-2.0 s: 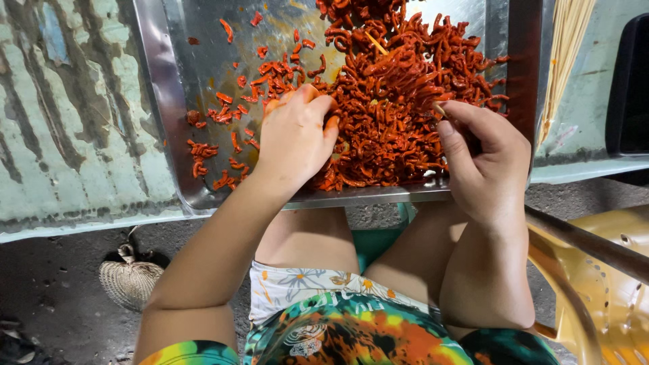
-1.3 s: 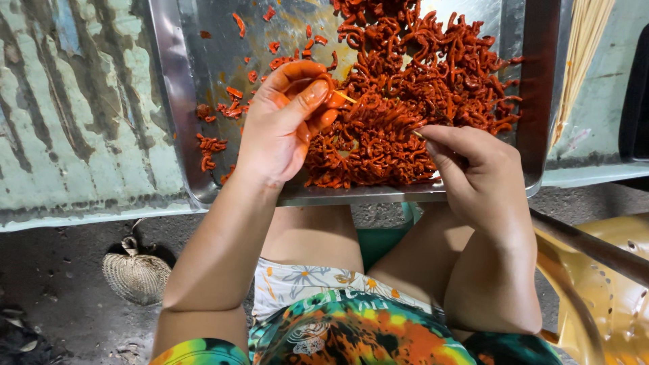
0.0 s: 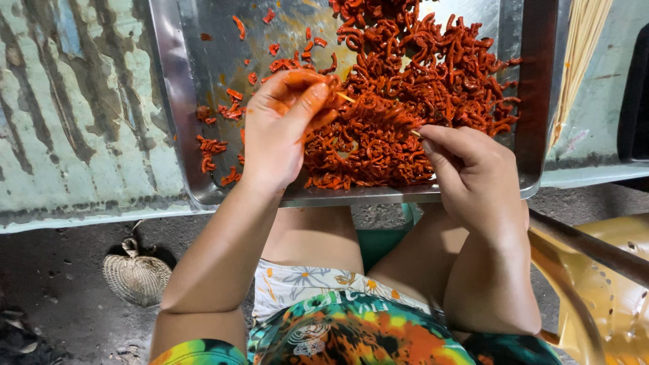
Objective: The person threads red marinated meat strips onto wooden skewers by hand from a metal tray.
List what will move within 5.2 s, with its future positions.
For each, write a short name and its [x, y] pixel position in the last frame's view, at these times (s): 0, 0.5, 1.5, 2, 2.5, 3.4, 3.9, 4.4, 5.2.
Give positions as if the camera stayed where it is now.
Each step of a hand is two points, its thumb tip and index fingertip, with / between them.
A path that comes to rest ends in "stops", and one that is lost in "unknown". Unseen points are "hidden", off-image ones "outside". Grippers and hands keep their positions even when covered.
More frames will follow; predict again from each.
wooden skewer threaded with red meat: [381, 115] [382, 115] [377, 108] [392, 92] [390, 100] [375, 119] [375, 115] [373, 114] [353, 89]
red marinated meat strip: [331, 86] [337, 91] [355, 90] hidden hidden hidden hidden hidden hidden
red marinated meat strip: hidden hidden hidden [330, 103] [333, 90] [324, 94] [335, 94] [345, 99] hidden
left hand: [318, 91]/[318, 80] [323, 100]/[318, 82] [364, 98]/[343, 77] [332, 112]/[334, 100] [320, 100]/[319, 87] [319, 98]/[308, 78] [318, 98]/[317, 82] [336, 103]/[336, 87] [361, 104]/[351, 77]
right hand: [428, 145]/[426, 130] [428, 144]/[427, 131] [417, 139]/[415, 126] [436, 130]/[435, 115] [437, 136]/[438, 122] [422, 152]/[418, 135] [424, 144]/[422, 131] [420, 145]/[418, 130] [400, 145]/[392, 127]

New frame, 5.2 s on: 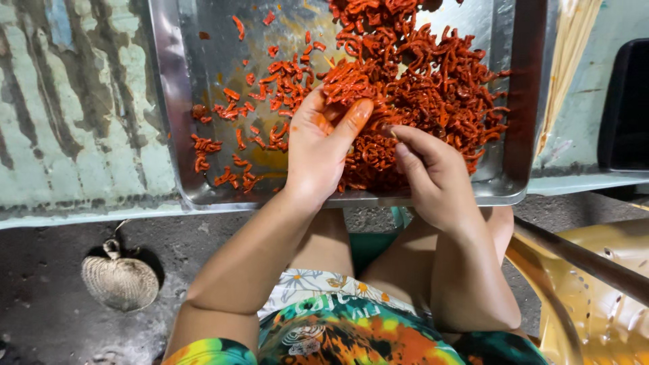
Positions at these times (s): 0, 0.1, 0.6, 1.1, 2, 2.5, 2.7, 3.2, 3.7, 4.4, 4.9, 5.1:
wooden skewer threaded with red meat: [357, 93] [356, 93] [357, 96] [357, 97] [357, 99] [359, 102] [361, 100] [374, 89] [413, 70] stops
left hand: [365, 108]/[357, 81] [372, 115]/[358, 86] [378, 119]/[363, 89] [376, 118]/[363, 89] [360, 106]/[344, 83] [335, 81]/[332, 70] [334, 83]/[329, 71] [337, 88]/[338, 63] [321, 107]/[314, 98] [328, 101]/[327, 88] [310, 118]/[310, 104] [301, 121]/[294, 107]
right hand: [399, 150]/[392, 133] [395, 149]/[390, 132] [395, 151]/[392, 137] [394, 151]/[388, 139] [394, 151]/[390, 137] [396, 150]/[390, 137] [396, 148]/[391, 136] [408, 143]/[406, 128] [438, 131]/[434, 115] stops

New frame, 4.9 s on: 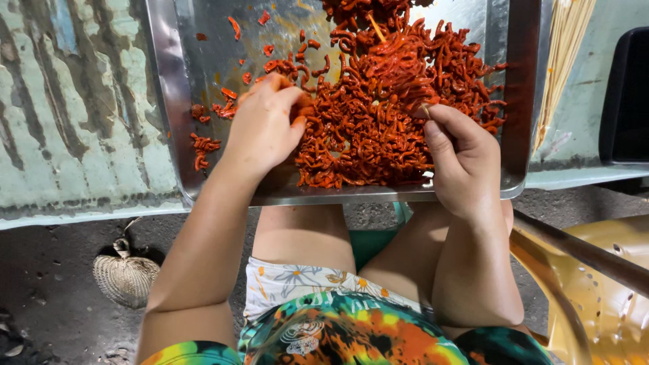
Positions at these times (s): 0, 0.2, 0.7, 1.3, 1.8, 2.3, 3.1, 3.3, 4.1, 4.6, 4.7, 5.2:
wooden skewer threaded with red meat: [401, 67] [402, 67] [405, 68] [411, 73] [462, 59] [469, 61] [461, 56] [463, 56] [448, 63] [391, 108] [390, 108] [388, 113]
long red marinated meat strip: hidden hidden hidden hidden hidden hidden hidden hidden [374, 112] [325, 76] [325, 81] [333, 76]
left hand: [303, 116]/[302, 103] [292, 120]/[285, 106] [334, 105]/[327, 96] [331, 94]/[329, 76] [408, 95]/[405, 42] [378, 144]/[386, 110] [345, 144]/[378, 128] [334, 132]/[340, 112] [376, 117]/[374, 109] [308, 68]/[311, 53] [307, 71]/[311, 50] [320, 79]/[316, 52]
right hand: [431, 127]/[426, 111] [428, 126]/[423, 111] [434, 127]/[433, 111] [441, 130]/[436, 117] [479, 122]/[476, 106] [483, 124]/[480, 108] [474, 119]/[472, 103] [475, 118]/[473, 103] [467, 125]/[466, 108] [444, 160]/[434, 136] stops

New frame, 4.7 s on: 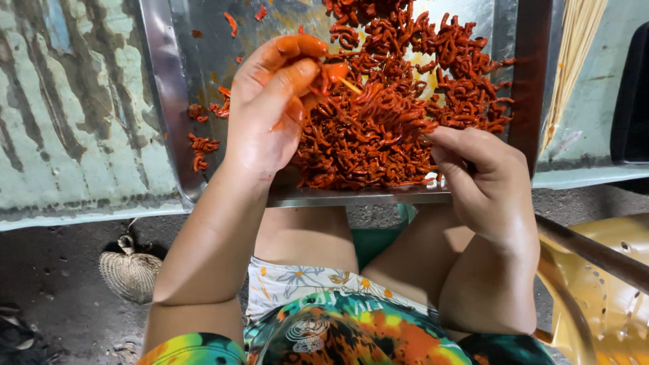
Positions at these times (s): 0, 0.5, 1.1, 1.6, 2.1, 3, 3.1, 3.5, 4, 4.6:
wooden skewer threaded with red meat: [390, 106] [389, 111] [388, 110] [389, 110] [386, 110] [375, 107] stops
long red marinated meat strip: [323, 80] [332, 75] [338, 77] [343, 83] [355, 93] [321, 82] [323, 81] [326, 81] [335, 88] [350, 92]
left hand: [305, 70]/[309, 49] [318, 78]/[314, 51] [327, 79]/[322, 58] [326, 85]/[326, 65] [352, 96]/[352, 80] [309, 78]/[294, 54] [311, 79]/[296, 56] [326, 88]/[309, 68] [317, 84]/[318, 70] [339, 96]/[339, 83]
right hand: [445, 160]/[436, 137] [443, 160]/[433, 136] [439, 156]/[430, 133] [438, 154]/[431, 133] [438, 156]/[429, 133] [430, 154]/[423, 133] [429, 153]/[421, 133] [429, 152]/[422, 135] [429, 154]/[421, 134] [437, 153]/[426, 132]

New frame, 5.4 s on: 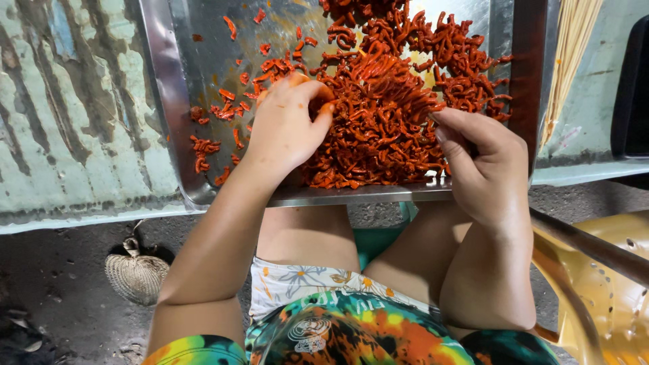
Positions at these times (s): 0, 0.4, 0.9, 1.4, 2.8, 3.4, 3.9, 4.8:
wooden skewer threaded with red meat: [393, 84] [379, 93] [366, 103] [371, 107] [363, 104] stops
red marinated meat strip: [329, 102] [324, 70] [326, 81] [343, 87] hidden hidden hidden hidden
red marinated meat strip: hidden hidden hidden hidden [315, 75] [312, 74] [320, 74] [334, 83]
left hand: [328, 108]/[325, 100] [312, 83]/[309, 67] [312, 87]/[313, 69] [332, 92]/[332, 74] [302, 85]/[302, 66] [298, 80]/[293, 55] [312, 87]/[301, 63] [315, 87]/[314, 71]
right hand: [442, 131]/[441, 114] [435, 144]/[430, 123] [425, 150]/[418, 132] stops

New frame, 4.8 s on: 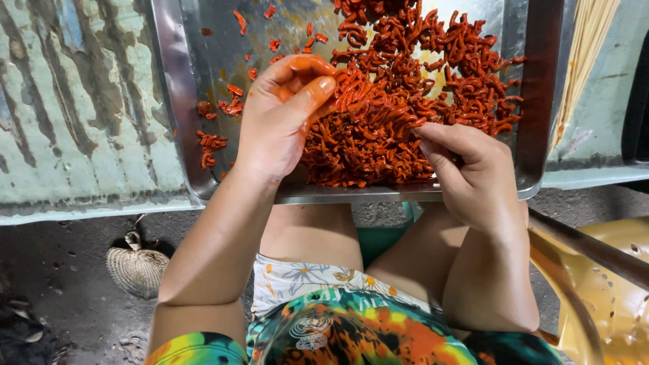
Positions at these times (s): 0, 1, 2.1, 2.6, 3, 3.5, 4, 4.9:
wooden skewer threaded with red meat: [372, 104] [372, 69] [379, 7] outside outside stops
left hand: [322, 86]/[321, 69] [397, 105]/[384, 73] [376, 39]/outside unknown
right hand: [429, 150]/[423, 131] [416, 137]/[418, 122] [448, 124]/[453, 90] [528, 136]/[566, 94] [625, 146]/outside outside outside outside

